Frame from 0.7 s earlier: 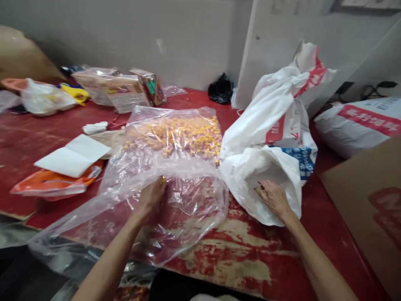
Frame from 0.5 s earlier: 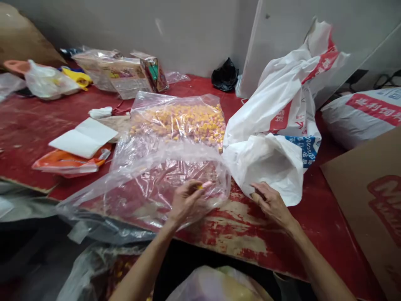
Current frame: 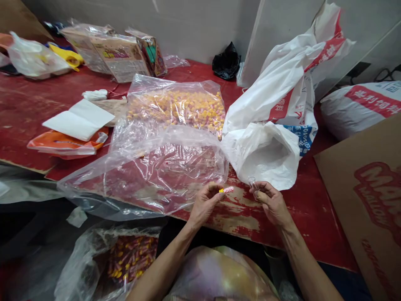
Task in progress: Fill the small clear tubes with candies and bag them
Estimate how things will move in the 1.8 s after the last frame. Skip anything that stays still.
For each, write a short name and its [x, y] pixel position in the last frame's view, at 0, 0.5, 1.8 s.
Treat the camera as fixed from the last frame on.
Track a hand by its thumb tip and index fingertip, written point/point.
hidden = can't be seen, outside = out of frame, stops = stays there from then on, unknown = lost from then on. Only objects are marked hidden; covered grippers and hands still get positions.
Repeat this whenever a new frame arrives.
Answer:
pink candy stick with yellow cap: [226, 190] [236, 200] [243, 206]
small clear tube: [253, 186] [253, 202] [245, 207]
left hand: [226, 192]/[224, 189] [235, 202]/[230, 197] [221, 205]/[227, 198]
right hand: [255, 192]/[254, 187] [246, 205]/[249, 199] [244, 207]/[245, 211]

